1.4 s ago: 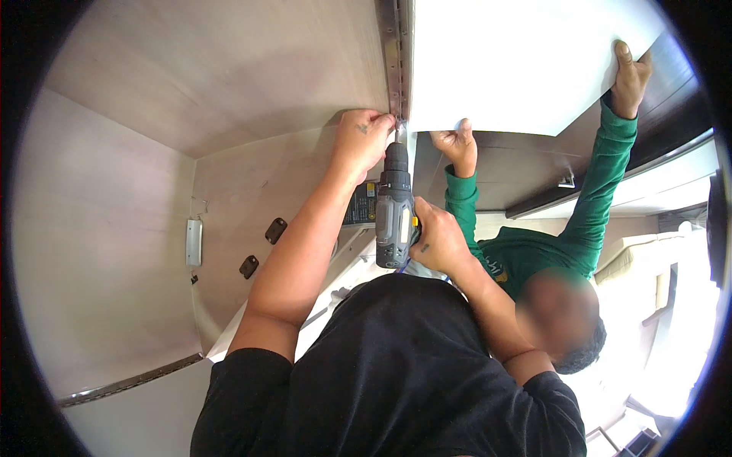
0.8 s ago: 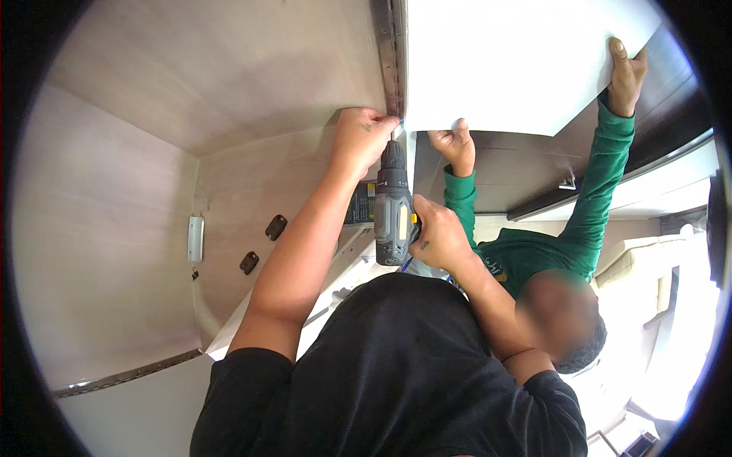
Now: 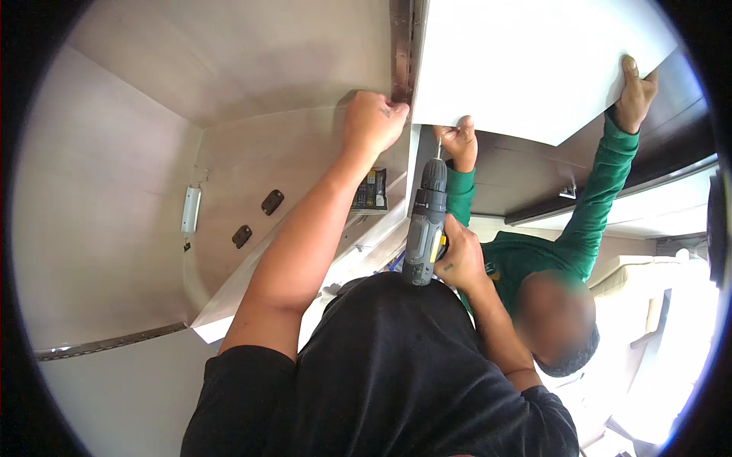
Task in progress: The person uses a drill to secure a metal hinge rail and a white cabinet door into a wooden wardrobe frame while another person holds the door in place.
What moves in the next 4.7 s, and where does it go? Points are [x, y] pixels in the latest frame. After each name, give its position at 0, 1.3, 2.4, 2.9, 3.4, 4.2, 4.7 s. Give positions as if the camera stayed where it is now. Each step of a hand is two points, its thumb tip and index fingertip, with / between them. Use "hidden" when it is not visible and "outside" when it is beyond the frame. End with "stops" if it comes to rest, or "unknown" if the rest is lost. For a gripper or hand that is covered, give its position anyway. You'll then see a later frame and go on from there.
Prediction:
gray and yellow cordless drill: [426, 228] [457, 267] [482, 256] [479, 273] [456, 286] [425, 295] [391, 305]
left hand: [402, 107]/[391, 115] [327, 176]/[322, 129] [313, 156]/[322, 120] [309, 175]/[319, 134] [313, 174]/[321, 134] [318, 168]/[327, 134] [273, 131]/[287, 96]
right hand: [432, 253]/[441, 232] [443, 287]/[452, 265] [460, 273]/[463, 259] [443, 291]/[454, 271] [434, 312]/[439, 293] [408, 301]/[414, 281] [395, 321]/[396, 302]

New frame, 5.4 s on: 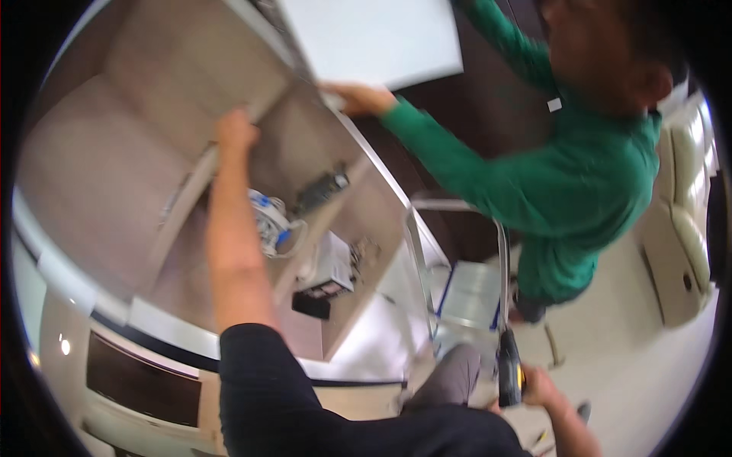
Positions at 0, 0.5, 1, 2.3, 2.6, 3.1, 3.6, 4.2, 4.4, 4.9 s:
gray and yellow cordless drill: [510, 371] [540, 429] outside outside hidden hidden hidden hidden hidden hidden
white cabinet door with metal hinge rail: [377, 40] [377, 40] [595, 121] [651, 346] [649, 389] [657, 402] [645, 399] [638, 425] [575, 435] [589, 439]
left hand: [244, 129]/[242, 117] [391, 32]/[371, 16] [650, 248]/[618, 231] unknown
right hand: [509, 394]/[511, 374] [524, 445]/[537, 437] outside outside unknown

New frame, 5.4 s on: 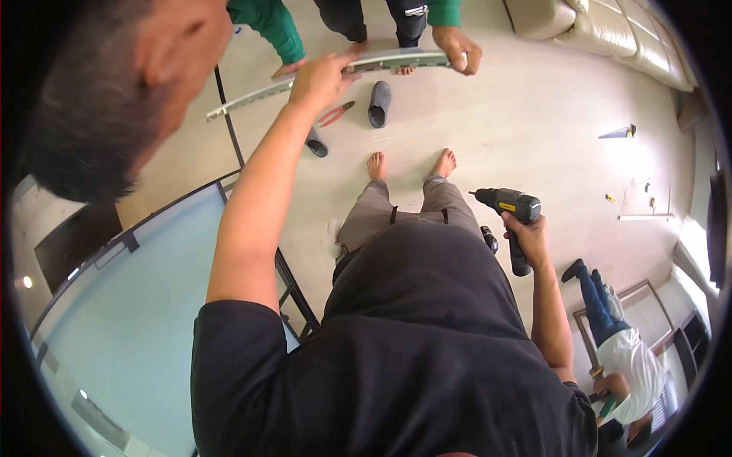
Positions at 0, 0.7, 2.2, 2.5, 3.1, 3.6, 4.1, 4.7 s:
gray and yellow cordless drill: [512, 206] [517, 227] [479, 112] [483, 113] [486, 111] [488, 105] [490, 101] [485, 95]
white cabinet door with metal hinge rail: [341, 66] [369, 148] [347, 133] [352, 135] [368, 129] [386, 127] stops
left hand: [357, 74]/[356, 60] [360, 166]/[364, 150] [415, 121]/[409, 109] [443, 113]/[456, 113] [446, 113]/[459, 111] [449, 116]/[461, 113] [451, 100]/[462, 100] [451, 94]/[457, 97]
right hand: [503, 215]/[506, 213] [509, 241]/[511, 235] [477, 132]/[480, 131] [484, 133]/[485, 124] [488, 133]/[489, 121] [490, 129]/[490, 115] [495, 126]/[488, 114] [494, 118]/[489, 109]

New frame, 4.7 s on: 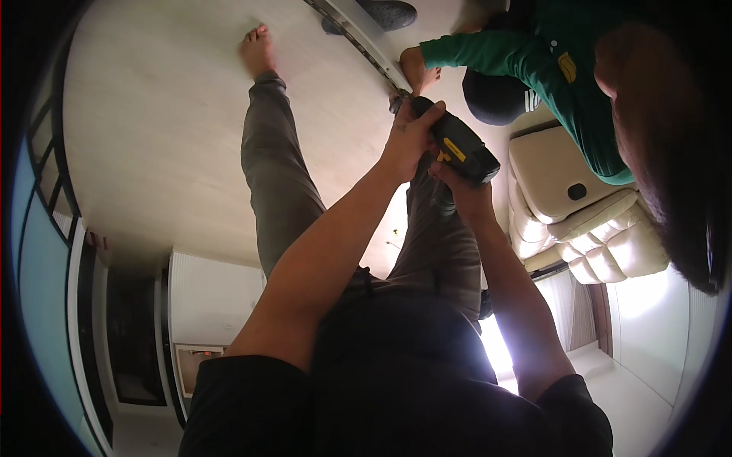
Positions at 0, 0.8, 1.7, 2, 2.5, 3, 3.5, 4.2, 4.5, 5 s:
gray and yellow cordless drill: [457, 145] [459, 152] [434, 159] [436, 158] [421, 161] [425, 159] [425, 158] [425, 159] [424, 160] [430, 188]
left hand: [443, 104]/[434, 103] [453, 111]/[428, 108] [435, 125]/[434, 118] [431, 122]/[435, 120] [424, 125]/[428, 125] [422, 123]/[431, 129] [421, 123]/[431, 131] [421, 122]/[431, 129] [421, 122]/[431, 129] [340, 130]/[329, 113]
right hand: [435, 165]/[439, 149] [443, 158]/[435, 154] [440, 174]/[448, 127] [439, 177]/[444, 127] [427, 183]/[436, 128] [427, 178]/[436, 121] [427, 176]/[436, 121] [425, 175]/[435, 121] [425, 177]/[435, 123] [433, 211]/[448, 162]

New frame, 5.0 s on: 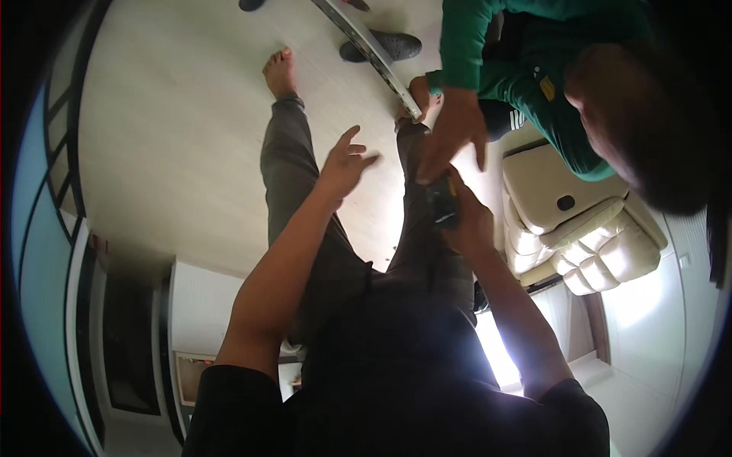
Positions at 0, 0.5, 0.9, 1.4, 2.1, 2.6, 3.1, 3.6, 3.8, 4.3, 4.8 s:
gray and yellow cordless drill: [440, 197] [447, 255] [401, 237] [224, 137] outside outside hidden hidden hidden hidden hidden
left hand: [371, 146]/[358, 132] [147, 191]/[140, 177] [93, 180]/[91, 162] unknown
right hand: [443, 216]/[455, 176] [431, 266]/[444, 253] [378, 253]/[388, 244] [169, 158]/[196, 149] outside unknown

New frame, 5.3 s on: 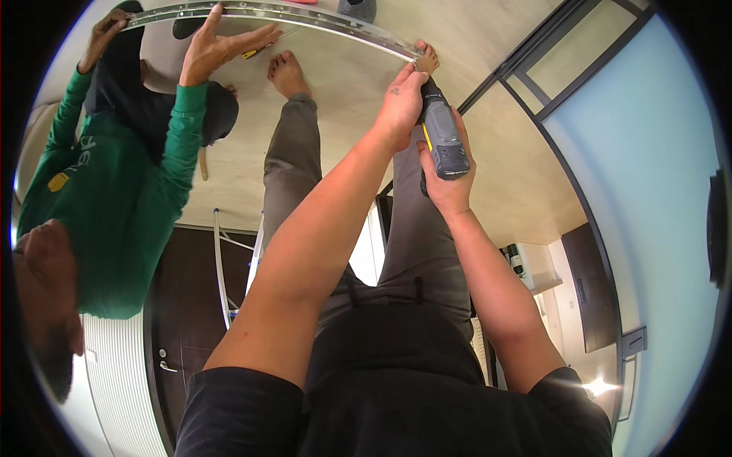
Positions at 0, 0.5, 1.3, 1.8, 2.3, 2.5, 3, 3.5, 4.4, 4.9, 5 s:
gray and yellow cordless drill: [441, 134] [435, 142] [448, 159] [465, 154] [464, 153] [459, 147] [468, 143] [467, 141] [461, 126] [478, 143] [477, 148]
white cabinet door with metal hinge rail: [286, 11] [286, 11] [276, 26] [284, 18] [287, 18] [274, 19] [278, 17] [280, 15] [260, 17] [289, 13] [290, 12]
left hand: [425, 73]/[420, 66] [418, 83]/[419, 81] [366, 61]/[368, 76] [376, 42]/[376, 60] [383, 46]/[372, 59] [388, 56]/[364, 60] [404, 56]/[378, 62] [406, 56]/[378, 62] [132, 31]/[137, 37] [131, 16]/[132, 27] [137, 6]/[135, 24]
right hand: [422, 145]/[453, 107] [418, 152]/[446, 114] [431, 171]/[458, 139] [448, 166]/[463, 140] [447, 165]/[458, 145] [444, 162]/[450, 148] [451, 160]/[455, 144] [451, 158]/[453, 145] [455, 147]/[457, 134] [461, 153]/[462, 145] [463, 155]/[462, 149]

